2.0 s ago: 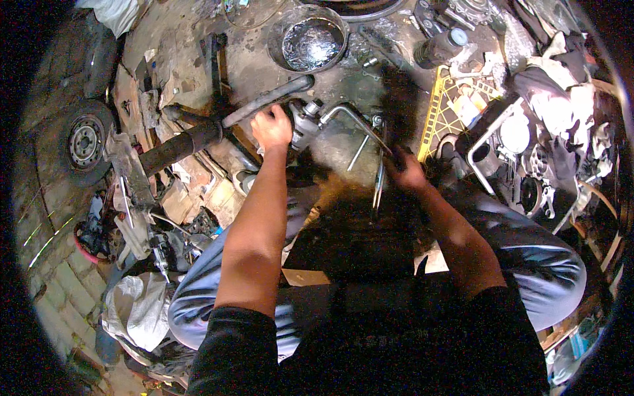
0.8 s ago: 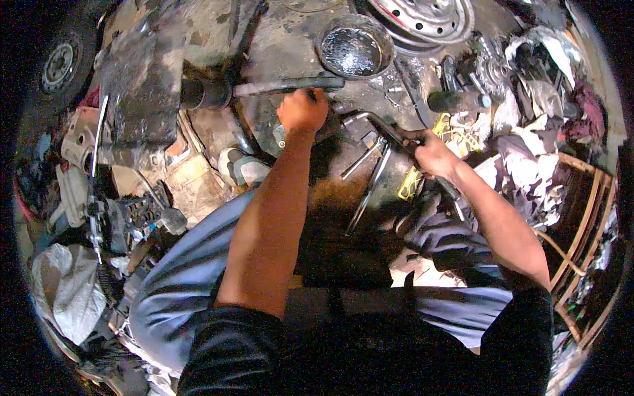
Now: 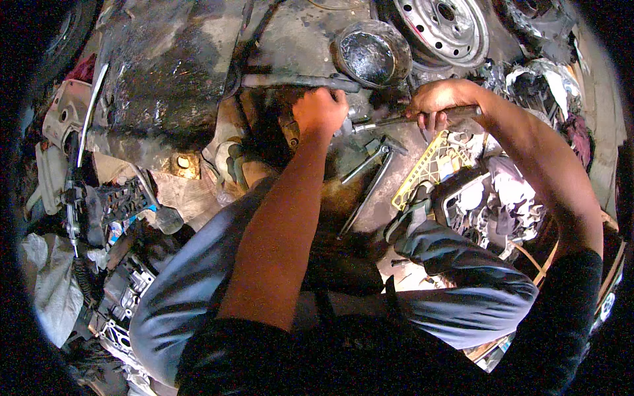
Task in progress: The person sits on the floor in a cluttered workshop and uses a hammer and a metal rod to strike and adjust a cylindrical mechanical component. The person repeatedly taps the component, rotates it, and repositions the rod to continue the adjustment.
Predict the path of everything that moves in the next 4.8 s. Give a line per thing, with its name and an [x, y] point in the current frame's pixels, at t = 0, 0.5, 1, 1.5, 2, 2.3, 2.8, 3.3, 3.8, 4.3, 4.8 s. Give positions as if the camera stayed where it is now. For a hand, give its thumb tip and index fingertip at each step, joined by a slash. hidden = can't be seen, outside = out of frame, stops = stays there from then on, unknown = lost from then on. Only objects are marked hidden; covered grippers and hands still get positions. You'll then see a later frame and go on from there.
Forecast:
L-shaped metal socket wrench: [421, 117] [418, 134] [410, 172] [395, 173] [379, 165] [387, 164] [394, 173] [404, 160] [411, 156] [415, 127] [389, 155]
left hand: [339, 91]/[326, 101] [340, 93]/[328, 102] [346, 105]/[334, 109] [333, 93]/[318, 97] [330, 94]/[316, 100] [331, 92]/[315, 99] [336, 92]/[321, 99] [330, 91]/[317, 101] stops
right hand: [406, 117]/[415, 117] [410, 141]/[407, 141] [406, 170]/[410, 158] [401, 185]/[398, 163] [377, 171]/[381, 170] [386, 174]/[390, 173] [392, 184]/[394, 175] [404, 167]/[406, 156] [411, 160]/[410, 151] [413, 134]/[415, 135] [389, 175]/[394, 154]

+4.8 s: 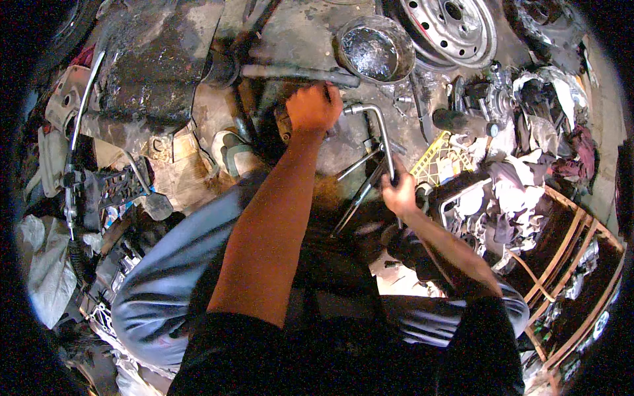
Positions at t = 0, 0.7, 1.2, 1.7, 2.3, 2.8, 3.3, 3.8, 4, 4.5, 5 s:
L-shaped metal socket wrench: [387, 153] [385, 153] [370, 151] [389, 158] [413, 101] [403, 153] [379, 148] [395, 150] [392, 150] [419, 136] [413, 133]
left hand: [330, 87]/[322, 93] [317, 88]/[310, 89] [307, 84]/[300, 83] [309, 86]/[301, 86] [325, 89]/[315, 93] [334, 89]/[321, 93] [333, 87]/[322, 90] [331, 88]/[323, 95] stops
right hand: [386, 175]/[392, 153] [380, 165]/[383, 153] [370, 168]/[370, 156] [384, 160]/[384, 141] [397, 103]/[401, 107] [403, 159]/[408, 142] [375, 156]/[384, 138] [392, 160]/[399, 146] [391, 162]/[397, 147] [421, 143]/[418, 133] [413, 134]/[419, 129]

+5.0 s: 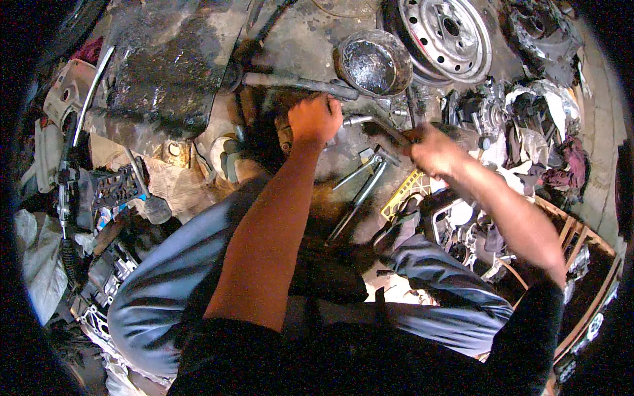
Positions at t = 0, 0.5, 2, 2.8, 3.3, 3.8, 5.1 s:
L-shaped metal socket wrench: [408, 145] [376, 157] [413, 158] [410, 145] [383, 160] [363, 157] [357, 141]
cylindrical metal compressor: [312, 130] [312, 129] [312, 129] [311, 130] [311, 128] [313, 129] [319, 141]
left hand: [331, 99]/[324, 106] [332, 98]/[323, 105] [330, 100]/[324, 104] [329, 102]/[322, 107] [329, 97]/[322, 103] [320, 101]/[315, 102] [337, 158]/[330, 145]
right hand: [408, 146]/[414, 141] [370, 173]/[380, 154] [419, 170]/[416, 147] [409, 149]/[408, 148] [380, 181]/[385, 162] [360, 168]/[370, 153] [347, 138]/[342, 139]

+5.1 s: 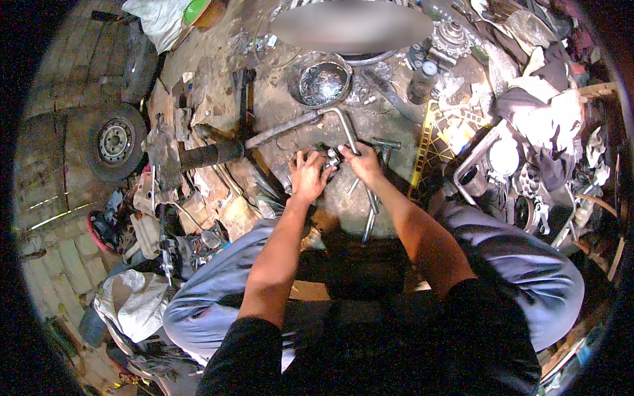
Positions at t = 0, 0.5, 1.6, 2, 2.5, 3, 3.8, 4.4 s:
L-shaped metal socket wrench: [354, 147] [358, 167] [318, 103] [70, 301] [70, 219] [89, 144] [112, 140] [105, 184]
cylindrical metal compressor: [317, 163] [326, 177] [308, 152] [135, 274] [127, 217] [138, 166] [136, 172] [121, 181]
left hand: [335, 169]/[326, 162] [331, 184]/[321, 170] [283, 149]/[272, 143] [120, 252]/[123, 231] [137, 208]/[142, 193] [148, 166]/[154, 148] [134, 178]/[138, 162] [131, 179]/[113, 174]
right hand: [340, 150]/[343, 152] [345, 170]/[350, 169] [315, 129]/[329, 122] [85, 304]/[86, 264] [80, 236]/[92, 228] [100, 179]/[110, 162] [109, 153]/[124, 146] [106, 200]/[96, 171]

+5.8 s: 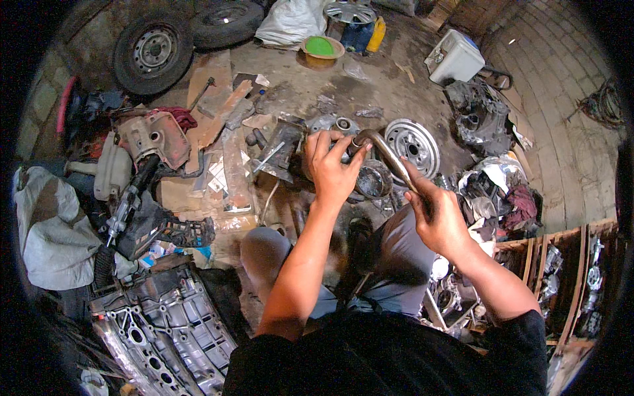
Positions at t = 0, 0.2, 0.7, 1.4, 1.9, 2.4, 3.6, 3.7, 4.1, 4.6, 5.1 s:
L-shaped metal socket wrench: [402, 173] [396, 175] [411, 169] [409, 156] [380, 123] [326, 99] [329, 90] [325, 88] [318, 74] [254, 135] [305, 227]
cylindrical metal compressor: [335, 142] [331, 141] [335, 141] [335, 137] [334, 141] [332, 142] [327, 141] [325, 141] [330, 143] [324, 156] [329, 138]
left hand: [365, 150]/[351, 141] [358, 150]/[348, 139] [361, 145]/[348, 133] [358, 147]/[337, 115] [356, 152]/[338, 121] [354, 153]/[331, 122] [313, 147]/[296, 124] [292, 132]/[294, 130] [293, 125]/[297, 137] [293, 128]/[295, 135] [291, 125]/[298, 128]
right hand: [412, 199]/[407, 162] [407, 199]/[400, 164] [418, 189]/[409, 150] [424, 176]/[410, 139] [393, 112]/[384, 103] [320, 85]/[306, 85] [306, 77]/[313, 78] [306, 79]/[313, 81] [299, 71]/[308, 71] [267, 138]/[256, 129] [330, 215]/[312, 209]

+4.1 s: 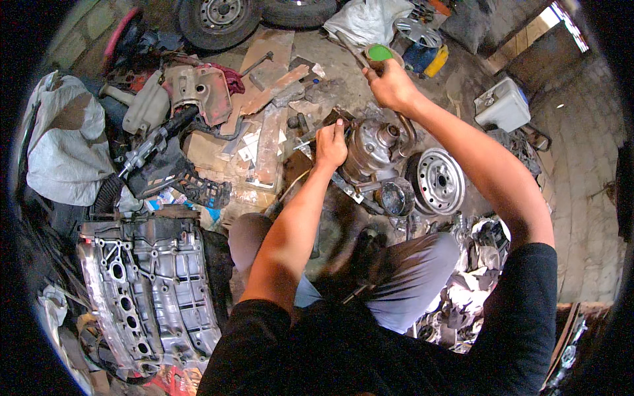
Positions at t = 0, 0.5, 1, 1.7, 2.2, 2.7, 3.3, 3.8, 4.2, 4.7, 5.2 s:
L-shaped metal socket wrench: [381, 79] [311, 114] [335, 215] [438, 210] [442, 143] [421, 117] [412, 119] [378, 98] [359, 89] [324, 132] [422, 213]
cylindrical metal compressor: [372, 148] [363, 158] [372, 143] [361, 146] [362, 145] [357, 143] [367, 147] [363, 148] [371, 145] [360, 157] [366, 144]
left hand: [343, 119]/[342, 133] [342, 122]/[342, 130] [341, 119]/[345, 124] [333, 118]/[335, 121] [331, 119]/[332, 127] [324, 123]/[324, 132] [347, 118]/[354, 116] [351, 112]/[355, 119] [356, 111]/[356, 117] [352, 117]/[351, 109] [349, 107]/[356, 115]
right hand: [364, 70]/[372, 74] [324, 120]/[314, 109] [362, 211]/[347, 200] [440, 242]/[445, 211] [461, 160]/[455, 146] [430, 108]/[430, 114] [434, 102]/[428, 100] [363, 77]/[365, 81] [340, 82]/[335, 83] [335, 137]/[314, 126] [407, 238]/[412, 220]

